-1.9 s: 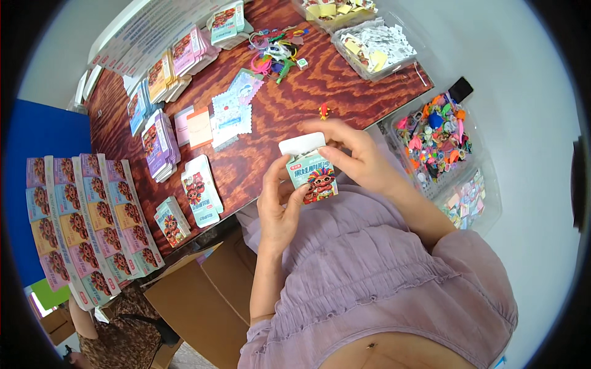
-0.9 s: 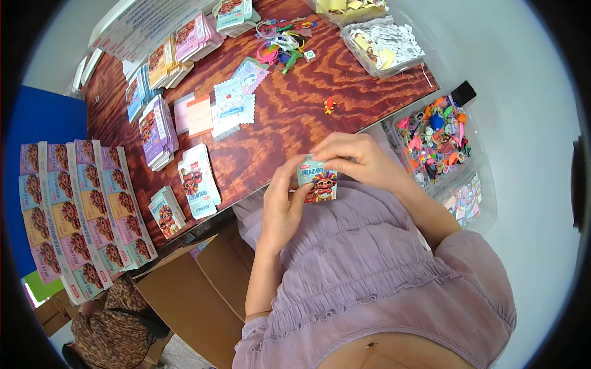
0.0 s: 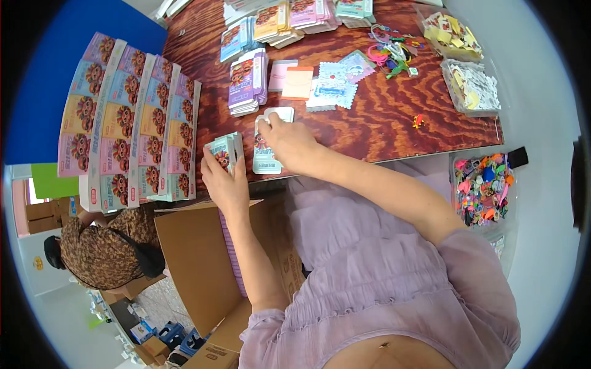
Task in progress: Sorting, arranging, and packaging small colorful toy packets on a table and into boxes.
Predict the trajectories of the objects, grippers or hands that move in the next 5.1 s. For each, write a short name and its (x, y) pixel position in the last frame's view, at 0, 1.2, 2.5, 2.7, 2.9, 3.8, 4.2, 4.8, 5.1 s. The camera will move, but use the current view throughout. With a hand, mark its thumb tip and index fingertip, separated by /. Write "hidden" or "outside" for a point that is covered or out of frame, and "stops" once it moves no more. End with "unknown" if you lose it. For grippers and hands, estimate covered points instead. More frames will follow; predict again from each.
mint green cartoon toy box: (267, 148) (353, 173) (375, 185) (371, 185) (373, 184) (319, 111) (290, 132) (300, 122) (318, 122)
blue and white scalloped cards: (335, 85) (335, 85) (335, 85) (335, 85) (335, 85) (335, 85) (335, 85) (340, 89) (366, 117)
left hand: (242, 158)/(204, 149) (329, 174)/(347, 154) (360, 190)/(352, 150) (357, 188)/(348, 145) (356, 188)/(364, 157) (326, 141)/(285, 106) (306, 155)/(282, 128) (285, 145)/(297, 132) (278, 138)/(314, 118)
right hand: (278, 152)/(268, 124) (366, 162)/(360, 154) (380, 164)/(379, 160) (384, 170)/(379, 160) (387, 174)/(382, 164) (314, 133)/(309, 137) (317, 128)/(315, 121) (348, 85)/(345, 78) (382, 132)/(383, 126)

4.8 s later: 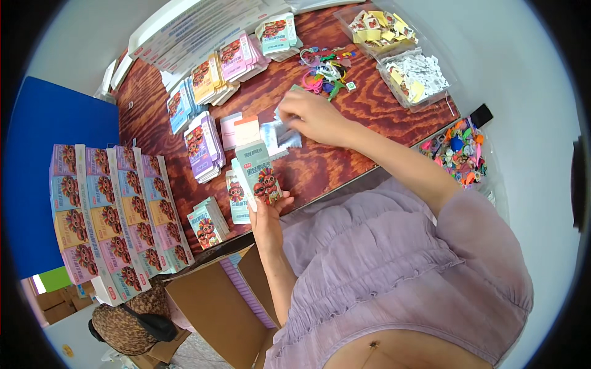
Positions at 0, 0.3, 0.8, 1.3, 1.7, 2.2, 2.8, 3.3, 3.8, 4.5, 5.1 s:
mint green cartoon toy box: (260, 173) (275, 172) (306, 173) (296, 182) (300, 184) (300, 173) (306, 171) (313, 174) (295, 170) (311, 157) (312, 169)
blue and white scalloped cards: (286, 129) (316, 153) (358, 127) (323, 159) (332, 157) (302, 166) (308, 165) (315, 168) (315, 161) (314, 151) (315, 161)
pink ring toy with tag: (312, 82) (312, 82) (312, 82) (312, 82) (312, 82) (312, 82) (312, 82) (330, 77) (349, 73) (351, 108) (338, 149)
left hand: (253, 200)/(260, 181) (244, 200)/(270, 167) (310, 192)/(287, 160) (304, 200)/(278, 170) (312, 206)/(290, 169) (311, 195)/(282, 163) (320, 191)/(291, 165) (325, 196)/(300, 166) (316, 190)/(287, 163) (322, 180)/(295, 151) (325, 187)/(298, 162)
right hand: (292, 124)/(287, 118) (335, 162)/(333, 160) (373, 125)/(377, 111) (332, 162)/(339, 145) (339, 153)/(346, 134) (330, 140)/(326, 132) (330, 89)/(332, 87) (305, 78)/(305, 76) (343, 57)/(344, 61) (342, 108)/(336, 98) (326, 147)/(309, 137)

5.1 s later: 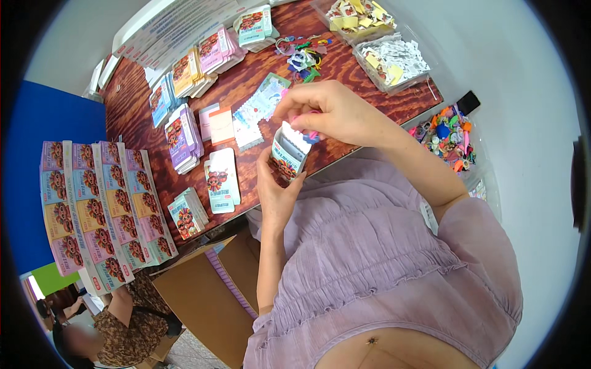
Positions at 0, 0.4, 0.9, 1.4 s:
mint green cartoon toy box: (288, 155) (291, 158) (301, 149) (309, 145)
pink ring toy with tag: (306, 129) (296, 138) (310, 142) (310, 129)
left hand: (303, 173)/(274, 148) (307, 173)/(276, 149) (318, 163)/(286, 136) (320, 162)/(294, 133)
right hand: (296, 129)/(279, 120) (295, 140)/(284, 129) (312, 143)/(288, 125) (329, 132)/(317, 117)

